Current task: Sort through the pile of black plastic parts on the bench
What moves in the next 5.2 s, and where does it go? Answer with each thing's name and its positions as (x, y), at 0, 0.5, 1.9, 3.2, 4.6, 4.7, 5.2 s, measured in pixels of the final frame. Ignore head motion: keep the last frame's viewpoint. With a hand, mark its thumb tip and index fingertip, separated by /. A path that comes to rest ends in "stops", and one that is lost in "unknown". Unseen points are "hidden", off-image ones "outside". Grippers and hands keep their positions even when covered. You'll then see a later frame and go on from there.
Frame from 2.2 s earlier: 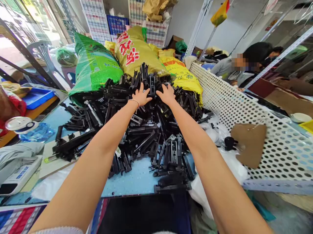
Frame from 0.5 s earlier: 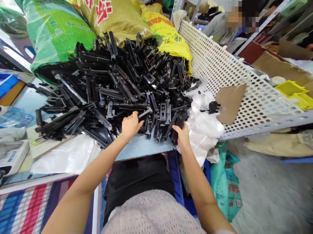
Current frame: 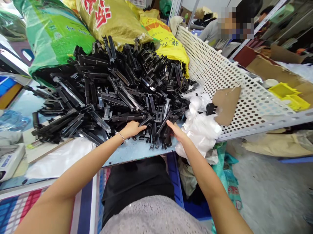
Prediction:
bunch of black plastic parts: (164, 130) (161, 130) (164, 113) (132, 43) hidden hidden hidden
handful of long black plastic parts: hidden hidden hidden hidden (124, 133) (124, 135) (113, 116)
right hand: (167, 121)/(167, 121) (167, 119)/(161, 121) (172, 114)/(158, 112) (139, 35)/(133, 39) (148, 146)/(137, 138) (148, 145)/(138, 137) (149, 141)/(140, 137)

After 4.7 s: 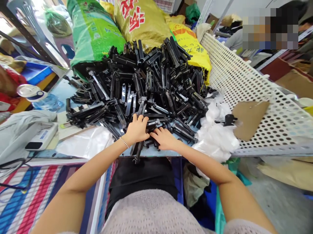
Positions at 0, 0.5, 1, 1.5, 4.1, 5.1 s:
handful of long black plastic parts: (140, 130) (137, 111) hidden hidden hidden hidden
cluster of black plastic parts: hidden (151, 138) (149, 144) (144, 135) (149, 127) (138, 117)
left hand: (146, 132)/(147, 120) (133, 112)/(134, 97) (128, 92)/(128, 86) (116, 85)/(113, 79) (146, 130)/(130, 121) (144, 128)/(122, 115)
right hand: (159, 144)/(151, 134) (161, 140)/(153, 135) (153, 144)/(151, 136) (153, 143)/(151, 136) (150, 119)/(145, 114) (145, 119)/(142, 113)

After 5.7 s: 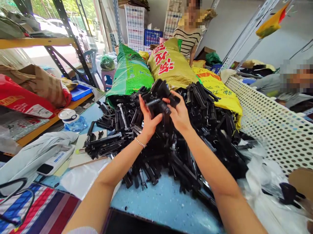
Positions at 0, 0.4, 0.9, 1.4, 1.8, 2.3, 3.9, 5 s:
cluster of black plastic parts: (160, 101) (171, 82) (164, 83) (168, 91) (168, 91) (168, 91) hidden hidden
black plastic bracket: hidden hidden (176, 196) (176, 196) (180, 207) (153, 218) outside (158, 222)
black plastic bracket: hidden hidden (210, 207) (210, 207) (205, 205) (184, 206) (195, 220) (195, 220)
left hand: (163, 114)/(140, 95) (166, 79)/(156, 77) (167, 93)/(160, 83) (131, 110)/(122, 91) (172, 204)/(179, 195) (161, 213)/(156, 200) unknown
right hand: (168, 105)/(163, 99) (179, 82)/(184, 77) (177, 91)/(179, 89) (189, 161)/(185, 151) (212, 211)/(209, 200) (187, 208)/(186, 201) outside outside

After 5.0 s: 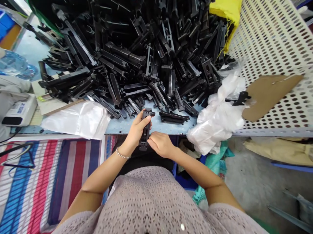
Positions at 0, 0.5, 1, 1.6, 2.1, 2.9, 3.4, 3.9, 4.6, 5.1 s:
black plastic bracket: (145, 129) (155, 120) (148, 121) (139, 122) (154, 124) (155, 122) stops
black plastic bracket: (173, 118) (173, 121) (154, 133) (151, 121) (163, 124) (164, 123) stops
black plastic bracket: hidden hidden hidden hidden hidden (149, 112) (139, 123) (143, 125) (146, 120) (147, 120)
black plastic bracket: hidden hidden hidden hidden hidden hidden (176, 101) (176, 99) (181, 106) (178, 107)
left hand: (149, 117)/(147, 112) (157, 122)/(153, 110) (154, 125)/(156, 120) (142, 126)/(134, 113) (149, 124)/(149, 115) (156, 109)/(146, 95) (142, 114)/(142, 106) (141, 119)/(136, 122) (144, 115)/(140, 119) (151, 118)/(144, 111)
right hand: (148, 140)/(152, 142) (176, 122)/(175, 117) (163, 117)/(163, 127) (148, 128)/(149, 125) (165, 117)/(165, 111) (162, 115)/(160, 115) (145, 133)/(149, 135) (177, 106)/(181, 98) (185, 114)/(183, 110) (178, 122)/(180, 113)

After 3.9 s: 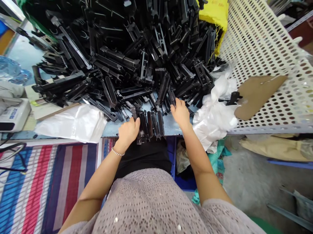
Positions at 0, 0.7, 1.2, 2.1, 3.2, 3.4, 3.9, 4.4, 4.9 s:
black plastic bracket: (139, 126) (143, 121) (143, 121) (143, 121) hidden hidden hidden hidden hidden
black plastic bracket: (172, 99) (176, 106) (173, 108) (127, 121) (133, 120) stops
slotted black plastic bracket: hidden hidden hidden hidden (142, 117) (146, 126) (134, 124) (115, 139) (121, 117)
left hand: (137, 120)/(133, 123) (141, 116)/(137, 120) (147, 119)/(140, 112) (129, 116)/(124, 106) (149, 118)/(147, 115) (152, 125)/(148, 121) (138, 117)/(136, 120) (113, 126)/(125, 133) (93, 128)/(92, 125)
right hand: (172, 106)/(176, 99) (180, 114)/(178, 110) (174, 121)/(176, 113) (136, 136)/(142, 142) (155, 124)/(152, 128) (156, 112)/(156, 114) (138, 140)/(142, 139) (136, 128)/(127, 121) (124, 133)/(126, 121)

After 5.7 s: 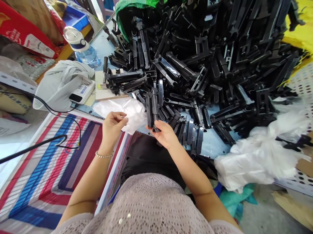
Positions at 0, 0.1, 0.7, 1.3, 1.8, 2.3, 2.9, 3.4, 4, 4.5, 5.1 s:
black plastic bracket: (171, 126) (171, 126) (171, 126) (167, 128) (165, 117) (150, 113) (142, 113) (149, 113) (154, 115) (151, 138) (149, 136)
slotted black plastic bracket: (153, 112) (157, 112) (153, 129) hidden hidden hidden hidden hidden hidden hidden hidden
clear plastic bag: (133, 118) (136, 117) (155, 125) hidden hidden hidden hidden hidden hidden hidden hidden
clear plastic bag: hidden hidden hidden (128, 114) (128, 114) (131, 116) (130, 116) (134, 117) (139, 117) (140, 117) (145, 124)
left hand: (130, 120)/(127, 121) (127, 122)/(134, 124) (147, 151)/(159, 141) unknown
right hand: (153, 121)/(150, 122) (158, 130)/(155, 126) (149, 142)/(148, 144) (178, 121)/(173, 119) (171, 130)/(168, 128) (156, 126)/(154, 124) (151, 125)/(148, 124) (153, 127)/(151, 126) (159, 127)/(158, 127) (162, 147)/(155, 149) (158, 146)/(157, 145)

